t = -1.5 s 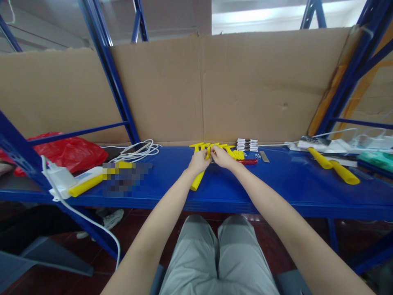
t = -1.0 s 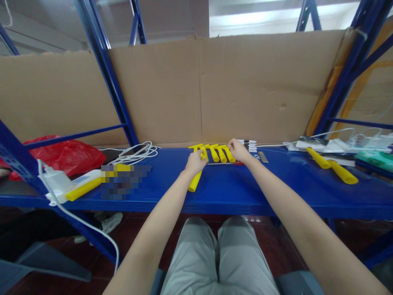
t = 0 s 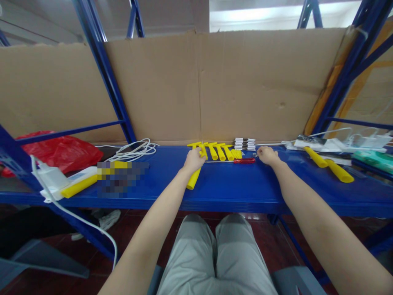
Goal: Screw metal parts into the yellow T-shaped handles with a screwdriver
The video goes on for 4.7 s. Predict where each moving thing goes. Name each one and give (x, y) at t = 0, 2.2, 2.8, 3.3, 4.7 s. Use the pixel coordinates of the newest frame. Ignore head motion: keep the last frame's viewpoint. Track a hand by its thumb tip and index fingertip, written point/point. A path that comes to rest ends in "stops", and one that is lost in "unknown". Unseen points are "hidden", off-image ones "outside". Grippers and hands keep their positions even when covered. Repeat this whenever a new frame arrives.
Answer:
yellow T-shaped scraper handle: (196, 170) (238, 151) (203, 154) (201, 156) (204, 160)
left hand: (203, 156)/(203, 154) (243, 142)/(245, 142) (210, 139)/(208, 133) (207, 141)/(205, 135) (212, 147)/(212, 140)
right hand: (260, 152)/(256, 154) (256, 146)/(254, 147) (245, 157)/(244, 160) (245, 155)/(243, 160) (246, 151)/(245, 155)

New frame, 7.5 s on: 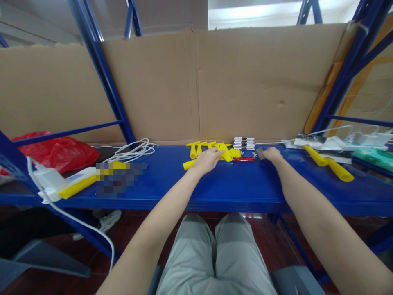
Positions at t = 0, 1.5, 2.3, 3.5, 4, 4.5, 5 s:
small yellow clamp plate: hidden hidden hidden (231, 152) (233, 151) (239, 145) (239, 150)
right hand: (258, 150)/(262, 153) (233, 151)/(225, 150) (232, 153)/(221, 150) (232, 154)/(227, 158) (228, 153)/(233, 157) (243, 147)/(240, 144) (244, 150)/(239, 150)

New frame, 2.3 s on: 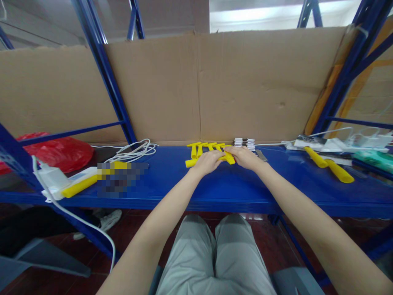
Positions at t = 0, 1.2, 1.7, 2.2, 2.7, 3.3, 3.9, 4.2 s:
small yellow clamp plate: hidden (232, 153) (234, 152) (239, 146) (240, 151) (239, 153) (238, 153) (236, 154)
left hand: (222, 159)/(225, 156) (220, 157)/(221, 153) (220, 156)/(222, 155) (218, 155)/(218, 154) stops
right hand: (233, 154)/(222, 151) (232, 155)/(227, 159) (229, 154)/(233, 158) (244, 148)/(240, 145) (244, 151)/(240, 151) (241, 155)/(237, 154) stops

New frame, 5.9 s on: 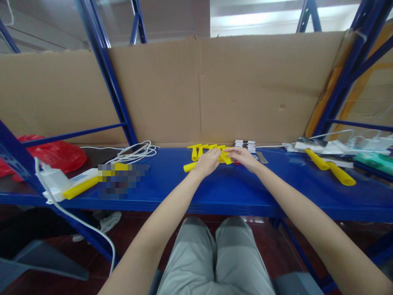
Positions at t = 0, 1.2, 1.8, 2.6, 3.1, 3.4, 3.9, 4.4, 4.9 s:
yellow T-shaped scraper handle: (206, 161) (237, 153) (211, 135) (187, 151) stops
left hand: (217, 159)/(222, 155) (221, 162)/(224, 152) (201, 144)/(198, 140) (187, 155)/(185, 155) (191, 156)/(190, 154) (189, 158)/(189, 153) (198, 151)/(202, 147) (200, 152)/(205, 149) (201, 152)/(206, 149)
right hand: (227, 155)/(222, 151) (253, 146)/(250, 142) (252, 143)/(251, 140) (250, 146)/(247, 144) (248, 147)/(246, 145) (249, 147)/(246, 146) (268, 143)/(270, 136) (301, 160)/(313, 154) (299, 159)/(303, 157)

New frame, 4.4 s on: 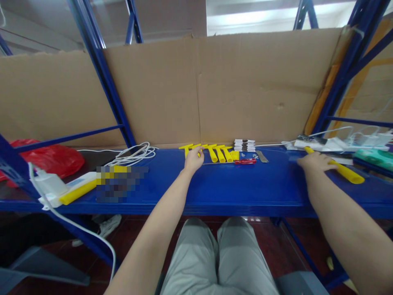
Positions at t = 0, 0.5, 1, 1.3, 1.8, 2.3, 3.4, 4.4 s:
yellow T-shaped scraper handle: (312, 155) (309, 156) (299, 140) (282, 134) (221, 141) (215, 145) (207, 149) (198, 153)
black and white packaging card: (305, 145) (306, 146) (295, 132) (276, 125) (209, 134) (205, 135) (213, 144) (233, 145)
yellow scraper with card sleeve: (345, 170) (345, 171) (355, 172) stops
left hand: (200, 152)/(205, 149) (201, 152)/(205, 149) (200, 152)/(205, 149) (204, 150)/(205, 146) (198, 139)/(190, 131) (203, 141)/(190, 129) (189, 134)/(209, 138) (200, 145)/(198, 146)
right hand: (301, 158)/(313, 152) (299, 158)/(303, 155) (292, 142)/(296, 142) (279, 138)/(280, 134) (228, 147)/(224, 140) (221, 152)/(217, 143) (225, 143)/(226, 147) (241, 140)/(245, 136)

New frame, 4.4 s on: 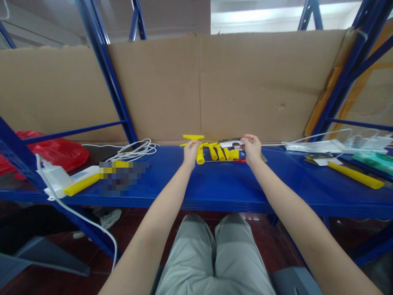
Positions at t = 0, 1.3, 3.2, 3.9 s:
yellow T-shaped scraper handle: (198, 151) (209, 153) (211, 162) (211, 168)
black and white packaging card: (233, 143) (247, 134) (243, 136) (244, 137)
left hand: (200, 143)/(198, 143) (213, 144)/(212, 147) (219, 161)/(212, 144) (219, 167)/(220, 149)
right hand: (241, 139)/(245, 135) (255, 130)/(258, 130) (244, 139)/(244, 134) (227, 158)/(227, 158)

